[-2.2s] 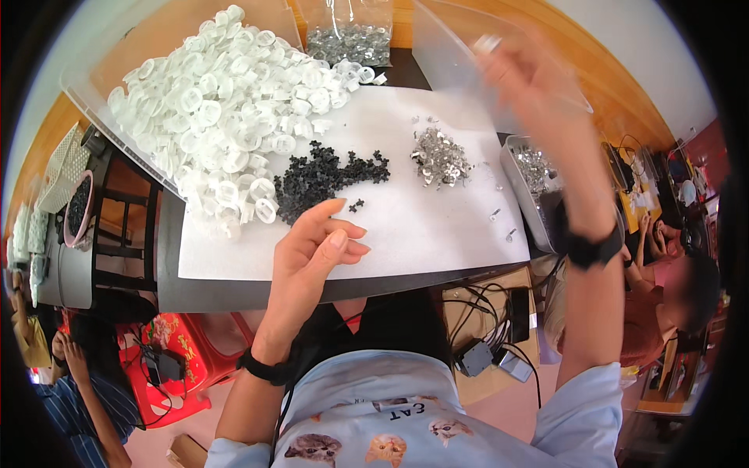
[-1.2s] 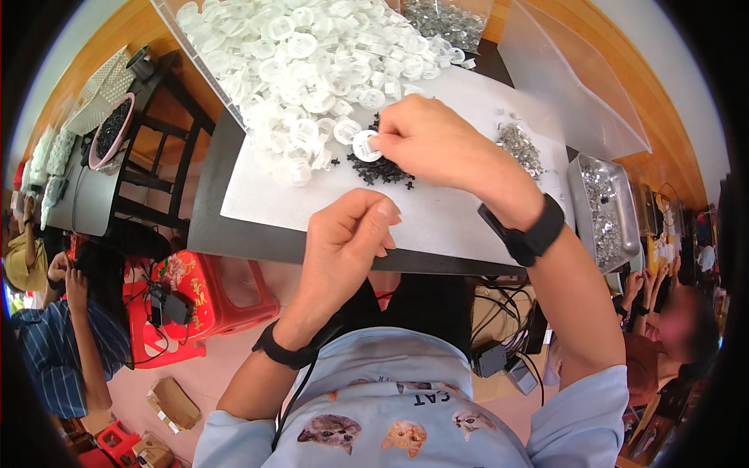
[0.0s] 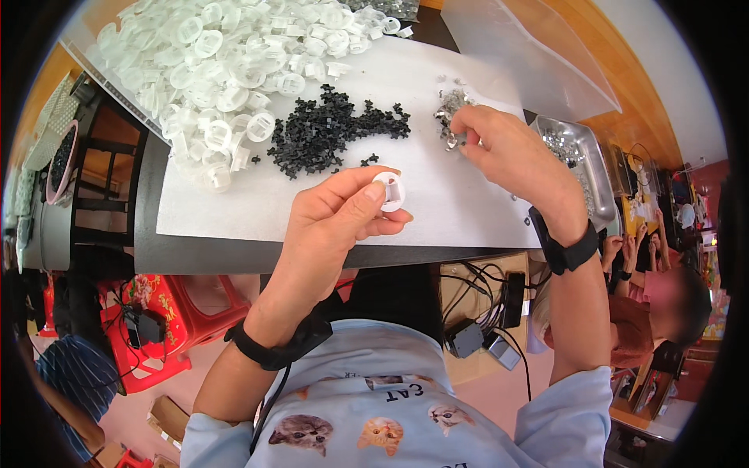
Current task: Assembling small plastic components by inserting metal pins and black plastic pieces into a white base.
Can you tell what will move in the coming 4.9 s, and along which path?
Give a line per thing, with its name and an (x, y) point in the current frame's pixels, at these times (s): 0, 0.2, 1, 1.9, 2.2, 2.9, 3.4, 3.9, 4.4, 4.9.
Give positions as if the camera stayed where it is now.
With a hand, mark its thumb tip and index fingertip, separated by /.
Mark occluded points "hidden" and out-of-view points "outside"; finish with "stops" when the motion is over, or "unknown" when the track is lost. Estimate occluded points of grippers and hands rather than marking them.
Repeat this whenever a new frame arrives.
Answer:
white round plastic base: (389, 192) (386, 189) (384, 191) (381, 193) (380, 192) (378, 190) (379, 189) (372, 188) (378, 189) (382, 189)
small silver metal pin: hidden hidden hidden (466, 156) (431, 163) (445, 173) (435, 166) (430, 168) (424, 170) (417, 172)
right hand: (475, 143)/(468, 131) (474, 152)/(463, 143) (482, 156)/(470, 146) (477, 163)/(463, 152) (455, 165)/(436, 157) (463, 172)/(450, 167) (448, 165)/(456, 164) (458, 178)/(457, 177) (459, 178)/(460, 176) (433, 182)/(434, 177)

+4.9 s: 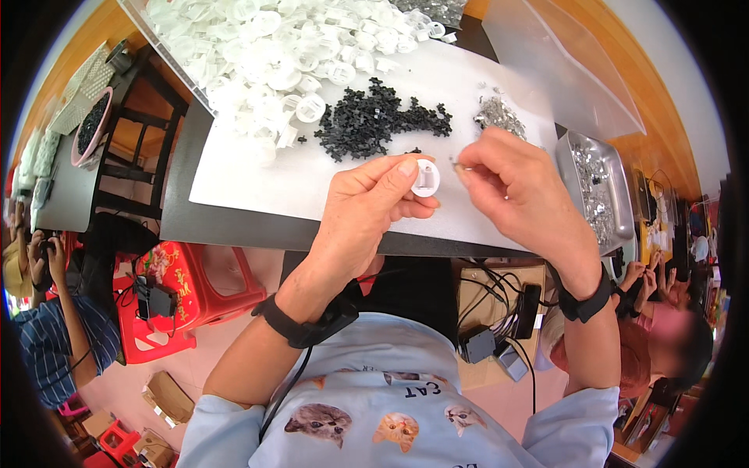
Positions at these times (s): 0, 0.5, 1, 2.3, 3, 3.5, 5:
small silver metal pin: (456, 167) (425, 181) hidden (421, 180) (428, 181) (424, 179) (418, 175)
right hand: (471, 178)/(472, 174) (447, 194)/(450, 191) (451, 194)/(445, 185) (445, 196)/(441, 186) (456, 205)/(445, 191) (445, 198)/(439, 187) (429, 182)/(439, 168)

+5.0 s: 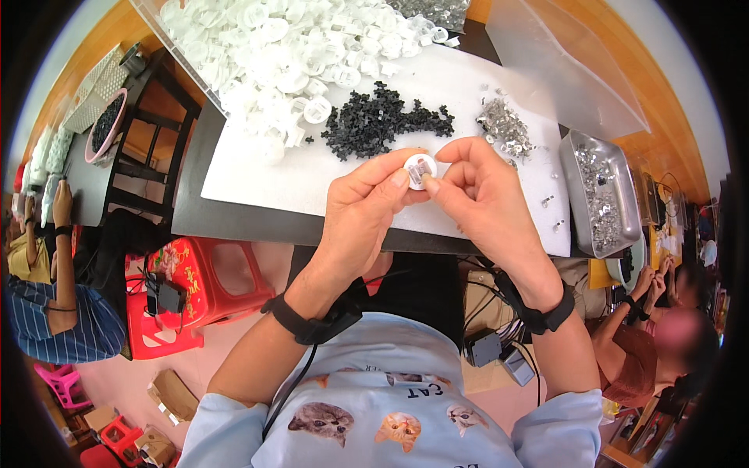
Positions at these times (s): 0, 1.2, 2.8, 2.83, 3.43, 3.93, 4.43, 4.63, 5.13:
white round plastic base: (420, 172) (420, 175) (390, 196) (389, 193) (381, 173) (389, 162) (408, 160) (410, 161) (400, 159)
small silver metal pin: (420, 173) (419, 175) (391, 196) (390, 193) (382, 174) (389, 163) (408, 161) (410, 162) (400, 160)
small black cross-shaped plastic piece: hidden hidden (422, 159) (423, 160) (432, 160) (440, 159) (443, 158) (444, 165) (441, 171)
left hand: (401, 174)/(420, 151) (405, 173)/(426, 156) (373, 194)/(395, 184) (369, 189)/(392, 178) (354, 166)/(380, 157) (361, 154)/(387, 145) (385, 153)/(407, 145) (386, 152)/(408, 146) (373, 150)/(398, 145)
right hand: (431, 180)/(441, 166) (422, 183)/(439, 182) (441, 159)/(433, 157) (442, 159)/(435, 157) (442, 161)/(442, 156) (450, 164)/(447, 157) (452, 164)/(448, 162) (451, 170)/(446, 168) (465, 170)/(454, 166)

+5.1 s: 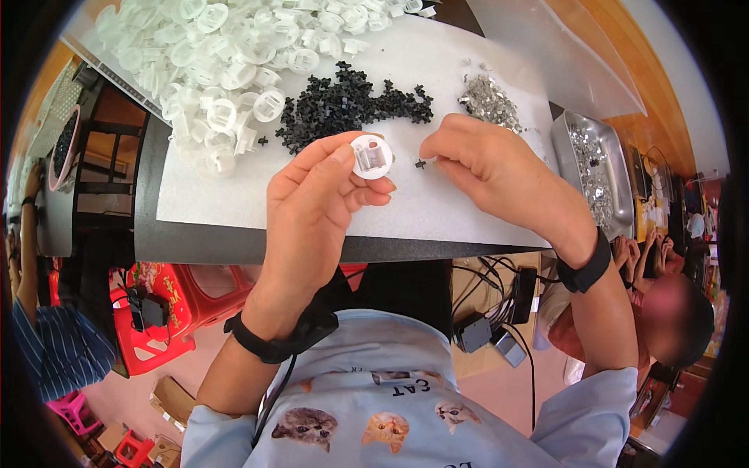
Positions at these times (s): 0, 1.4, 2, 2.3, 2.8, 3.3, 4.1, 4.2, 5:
white round plastic base: (371, 157) (385, 162) (379, 165) (375, 173) (378, 173) (381, 172) (401, 173) (403, 172) (376, 173)
small silver metal pin: (371, 158) (385, 164) (379, 167) (375, 176) hidden hidden hidden hidden (376, 176)
small black cross-shaped plastic piece: (420, 164) hidden hidden (378, 158) (366, 161) hidden hidden hidden (370, 160)
left hand: (337, 150)/(368, 138) (359, 146)/(389, 147) (349, 140)/(384, 150) (346, 135)/(383, 163) unknown
right hand: (449, 162)/(436, 157) (430, 164)/(424, 158) (419, 142)/(420, 141) (396, 153)/(402, 159) (384, 152)/(391, 156) (391, 151)/(392, 152) (409, 157)/(411, 157) (411, 155)/(413, 155) (390, 151)/(395, 154)

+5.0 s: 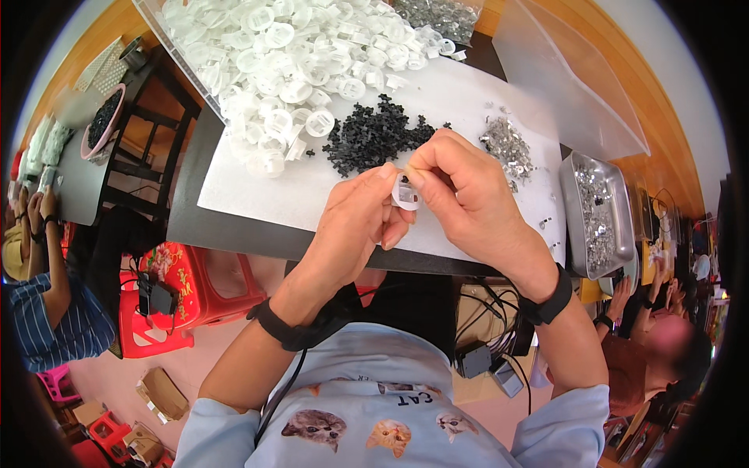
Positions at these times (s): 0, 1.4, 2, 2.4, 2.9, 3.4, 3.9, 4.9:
white round plastic base: (406, 192) (399, 191) (379, 187) (379, 191) (406, 194) (408, 195) (409, 197) (417, 194)
left hand: (385, 163)/(411, 194) (379, 163)/(406, 192) (360, 167)/(386, 182) (361, 172)/(394, 177) (385, 176)/(416, 179) (392, 185)/(418, 178) (402, 195)/(423, 182) (404, 200)/(420, 178)
right hand: (421, 174)/(424, 177) (416, 189)/(416, 182) (398, 198)/(397, 186) (388, 175)/(408, 177) (421, 193)/(433, 201) (420, 189)/(426, 200) (419, 194)/(427, 205) (425, 202)/(437, 200)

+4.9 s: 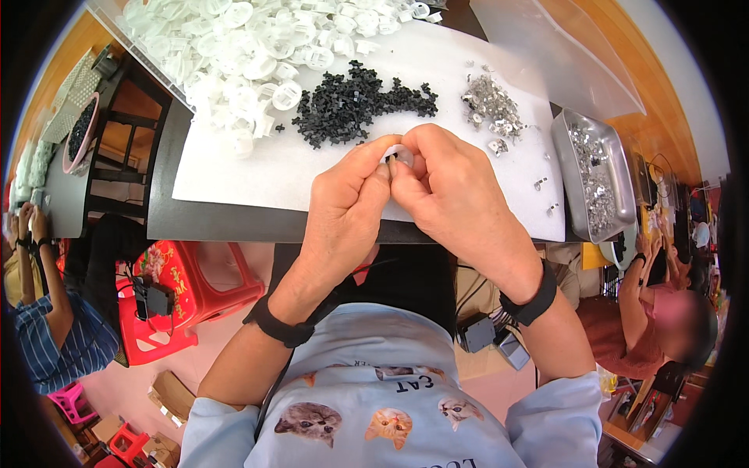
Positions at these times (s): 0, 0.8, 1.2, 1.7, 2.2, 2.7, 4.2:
white round plastic base: (397, 159) (401, 161) (403, 157) (404, 162) (400, 164) (407, 166) outside
small black cross-shaped plastic piece: (391, 157) (395, 155) (397, 155) (399, 159) (395, 158) (401, 161) outside
left hand: (383, 167)/(400, 142) (391, 165)/(408, 136) (393, 168)/(405, 137) (399, 174)/(408, 141) (389, 167)/(410, 143) (397, 173)/(413, 143) (391, 176)/(407, 138)
right hand: (406, 166)/(420, 163) (408, 153)/(418, 165) (407, 160)/(412, 164) (411, 162)/(421, 167) (406, 157)/(415, 167) (408, 165)/(417, 173) (580, 21)/(568, 18)

